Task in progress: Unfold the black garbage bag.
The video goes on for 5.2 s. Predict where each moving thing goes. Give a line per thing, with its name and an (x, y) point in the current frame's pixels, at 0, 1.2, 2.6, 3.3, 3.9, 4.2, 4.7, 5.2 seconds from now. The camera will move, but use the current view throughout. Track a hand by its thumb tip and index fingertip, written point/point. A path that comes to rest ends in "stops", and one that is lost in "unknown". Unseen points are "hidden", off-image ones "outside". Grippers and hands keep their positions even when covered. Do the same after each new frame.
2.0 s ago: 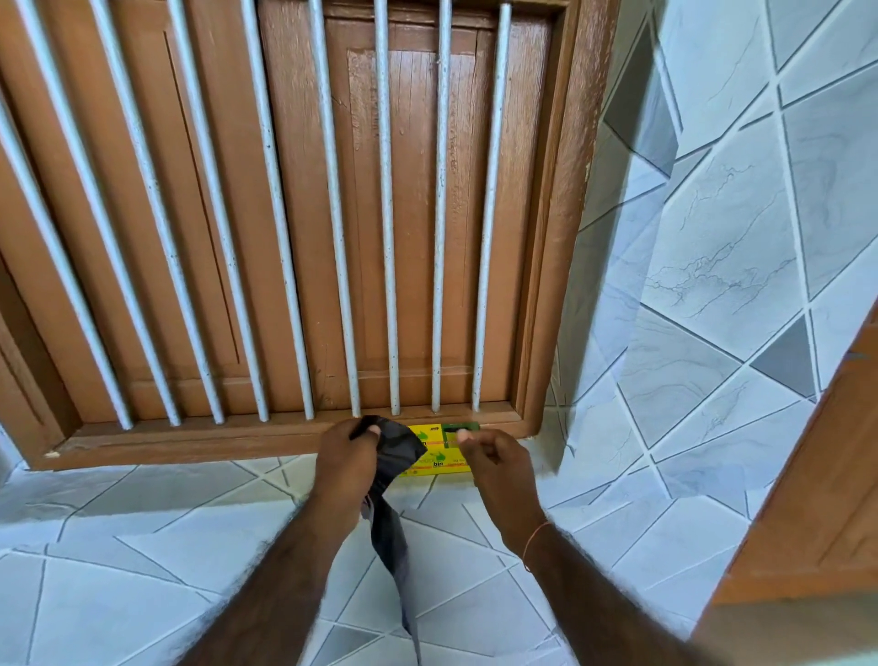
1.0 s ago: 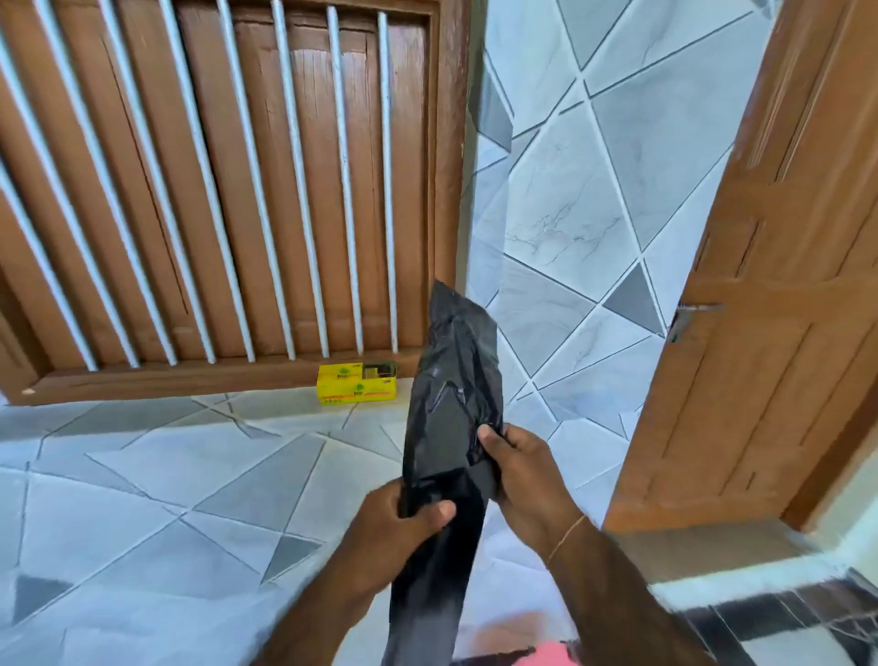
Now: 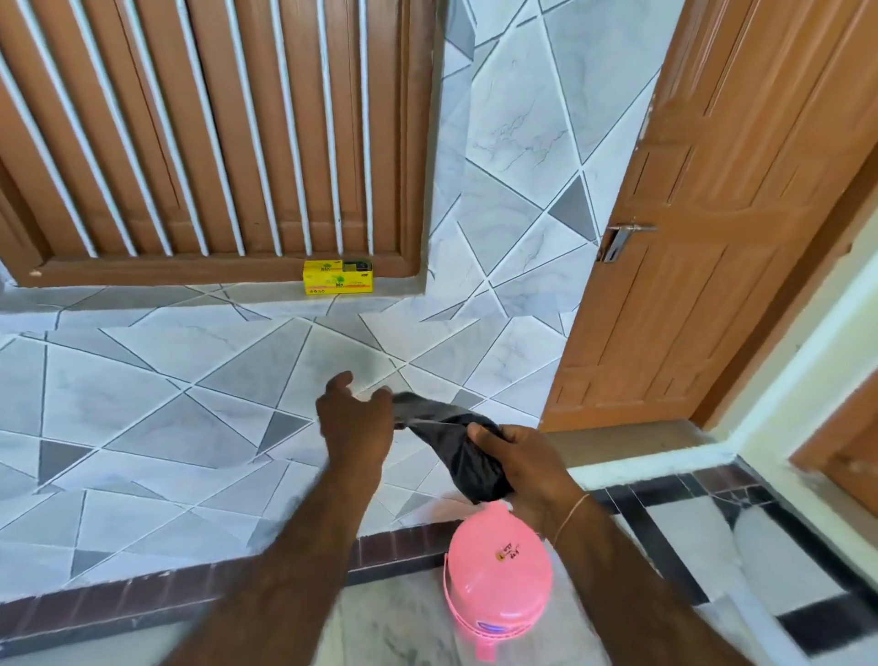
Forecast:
black garbage bag: (456, 439) (557, 401) (537, 384) (523, 388) (553, 448) (533, 434) (522, 416) (529, 421)
left hand: (389, 388)/(365, 370) (544, 362)/(535, 374) (483, 374)/(493, 365) (470, 393)/(463, 353) (496, 369)/(527, 338) (466, 414)/(489, 389) (454, 386)/(440, 372) (451, 391)/(450, 376)
right hand: (464, 427)/(465, 446) (570, 368)/(570, 368) (595, 381)/(582, 370) (602, 403)/(596, 385) (529, 395)/(540, 361) (574, 386)/(599, 411) (628, 406)/(618, 396) (632, 427)/(627, 404)

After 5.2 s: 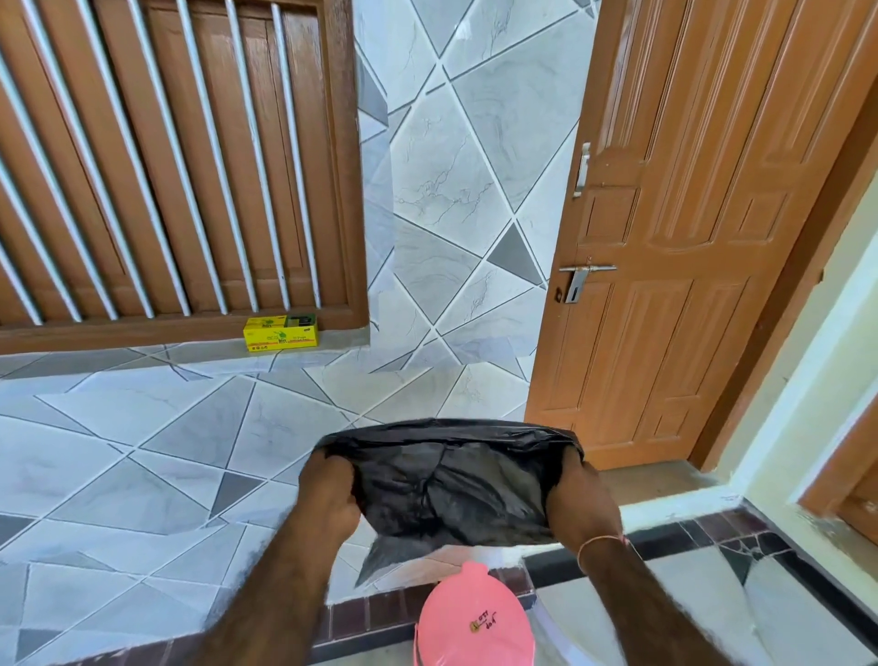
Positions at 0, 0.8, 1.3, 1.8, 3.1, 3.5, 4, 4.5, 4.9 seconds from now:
black garbage bag: (450, 483) (455, 476) (444, 552) (429, 491) (446, 498) (442, 497) (470, 513) (507, 517) (472, 492)
left hand: (362, 454)/(364, 436) (402, 441)/(438, 458) (371, 469)/(408, 484) (355, 476)/(346, 467) (366, 465)/(357, 449) (367, 449)/(352, 437) (374, 461)/(378, 471) (452, 488)/(442, 476) (391, 474)/(402, 468)
right hand: (564, 486)/(563, 459) (468, 460)/(504, 395) (516, 469)/(516, 474) (491, 483)/(508, 445) (551, 470)/(544, 471) (486, 467)/(496, 455) (539, 475)/(536, 479) (563, 477)/(564, 474) (529, 452)/(539, 458)

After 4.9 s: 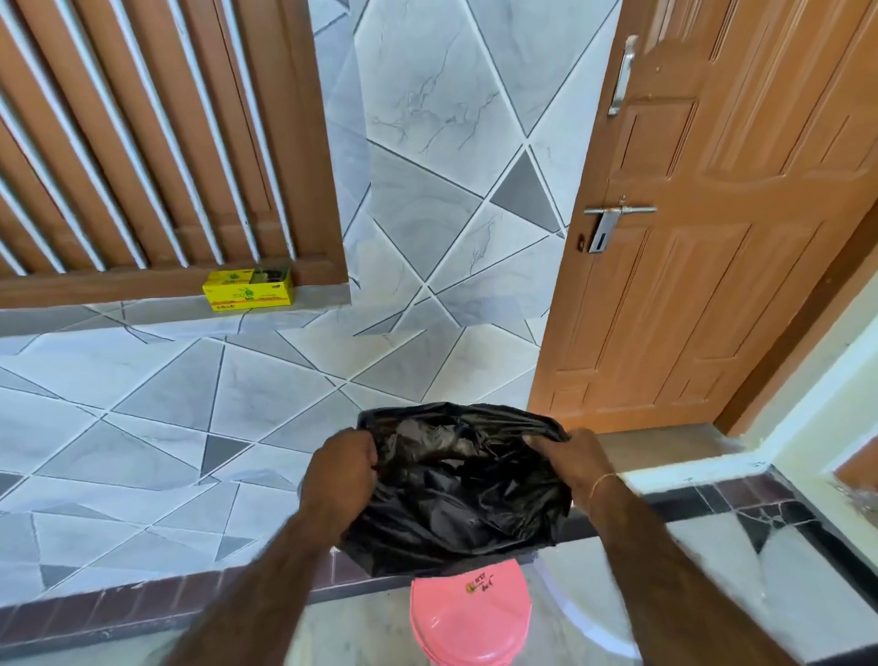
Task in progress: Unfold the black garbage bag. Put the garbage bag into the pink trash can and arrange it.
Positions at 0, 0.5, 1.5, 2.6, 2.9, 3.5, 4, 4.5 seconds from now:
black garbage bag: (456, 488) (447, 482) (454, 483) (444, 493) (454, 528) (455, 578) (463, 565) (472, 565)
left hand: (360, 466)/(374, 457) (372, 475)/(366, 450) (363, 481)/(373, 455) (343, 518)/(355, 452) (344, 529)/(356, 482) (376, 552)/(394, 511) (399, 567)/(413, 528) (407, 562)/(413, 535)
right hand: (527, 442)/(539, 447) (555, 484)/(553, 483) (563, 453)/(555, 465) (559, 458)/(557, 485) (568, 492)/(568, 512) (545, 550)/(532, 535) (537, 557)/(533, 549) (543, 542)/(549, 565)

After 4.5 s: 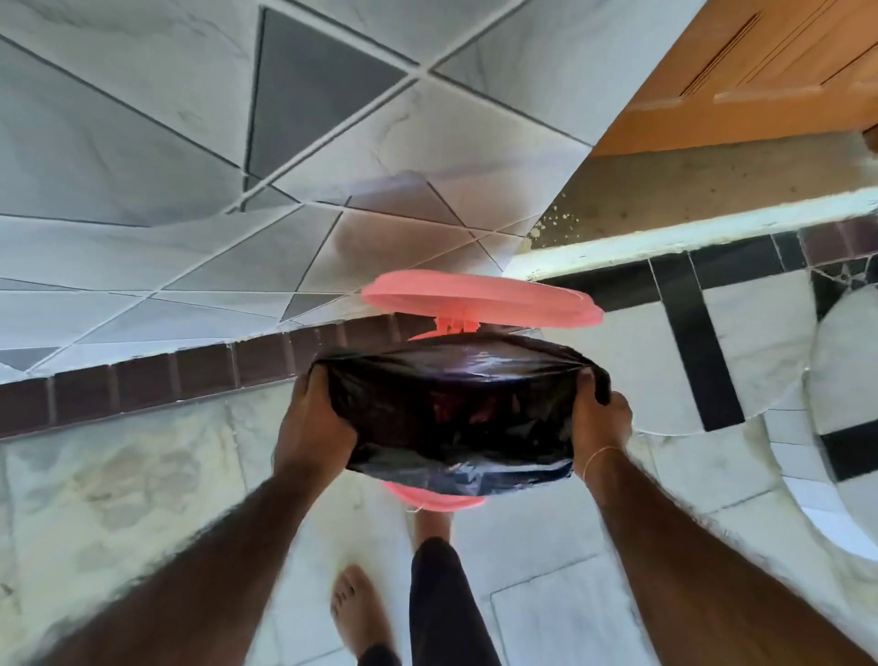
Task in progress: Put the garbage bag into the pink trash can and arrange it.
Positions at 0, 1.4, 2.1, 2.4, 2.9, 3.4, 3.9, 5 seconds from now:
black garbage bag: (457, 415) (448, 415) (444, 399) (450, 397) (449, 400) (447, 412) (444, 419) (442, 423)
left hand: (329, 424)/(339, 367) (355, 441)/(362, 387) (403, 396)/(411, 375) (404, 383)/(410, 340) (396, 381)/(389, 342) (377, 449)/(358, 388) (385, 490)/(350, 424) (346, 480)/(336, 448)
right hand: (589, 371)/(587, 398) (477, 403)/(489, 384) (480, 362)/(498, 341) (485, 377)/(505, 345) (494, 387)/(509, 375) (497, 419)/(521, 401) (499, 467)/(532, 432) (515, 508)/(513, 504)

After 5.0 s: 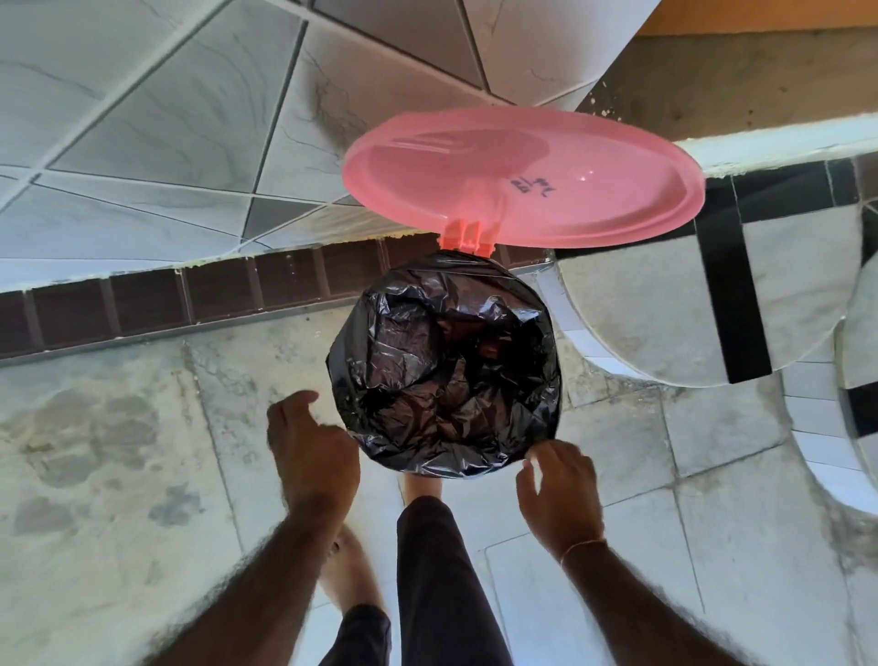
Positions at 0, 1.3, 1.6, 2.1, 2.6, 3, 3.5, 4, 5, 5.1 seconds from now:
left hand: (325, 435)/(312, 396) (453, 420)/(435, 398) (445, 437)/(417, 438) (426, 355)/(431, 338) (412, 354)/(409, 343) (481, 480)/(459, 476) (442, 437)/(442, 397) (433, 285)/(432, 245) (374, 258)/(366, 276) (430, 313)/(418, 325)
right hand: (530, 468)/(527, 463) (433, 356)/(422, 340) (419, 293)/(428, 287) (455, 362)/(449, 347) (462, 349)/(466, 344) (489, 290)/(475, 275) (516, 276)/(511, 279) (504, 265)/(496, 265) (539, 273)/(535, 277) (502, 314)/(503, 320)

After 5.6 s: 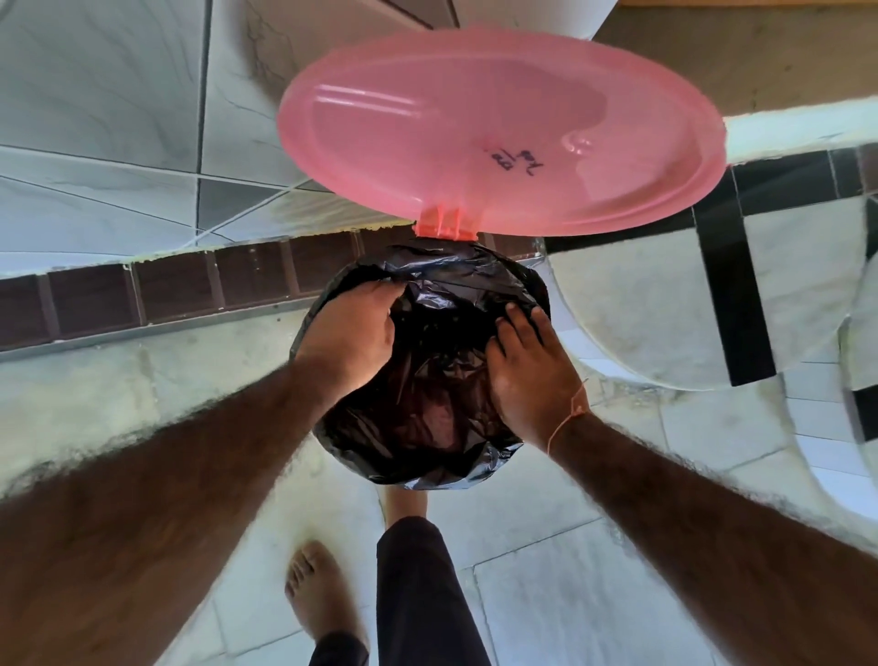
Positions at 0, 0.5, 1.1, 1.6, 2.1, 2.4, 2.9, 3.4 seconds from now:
left hand: (385, 311)/(401, 282) (377, 358)/(387, 325) (327, 382)/(314, 360) (332, 437)/(320, 442) (376, 483)/(375, 470) (374, 485)/(376, 472) (313, 467)/(316, 455) (242, 488)/(260, 455)
right hand: (504, 365)/(503, 349) (471, 352)/(465, 315) (531, 358)/(530, 338) (539, 448)/(518, 448) (510, 447)/(478, 456) (505, 441)/(474, 456) (533, 420)/(514, 443) (524, 459)/(528, 472)

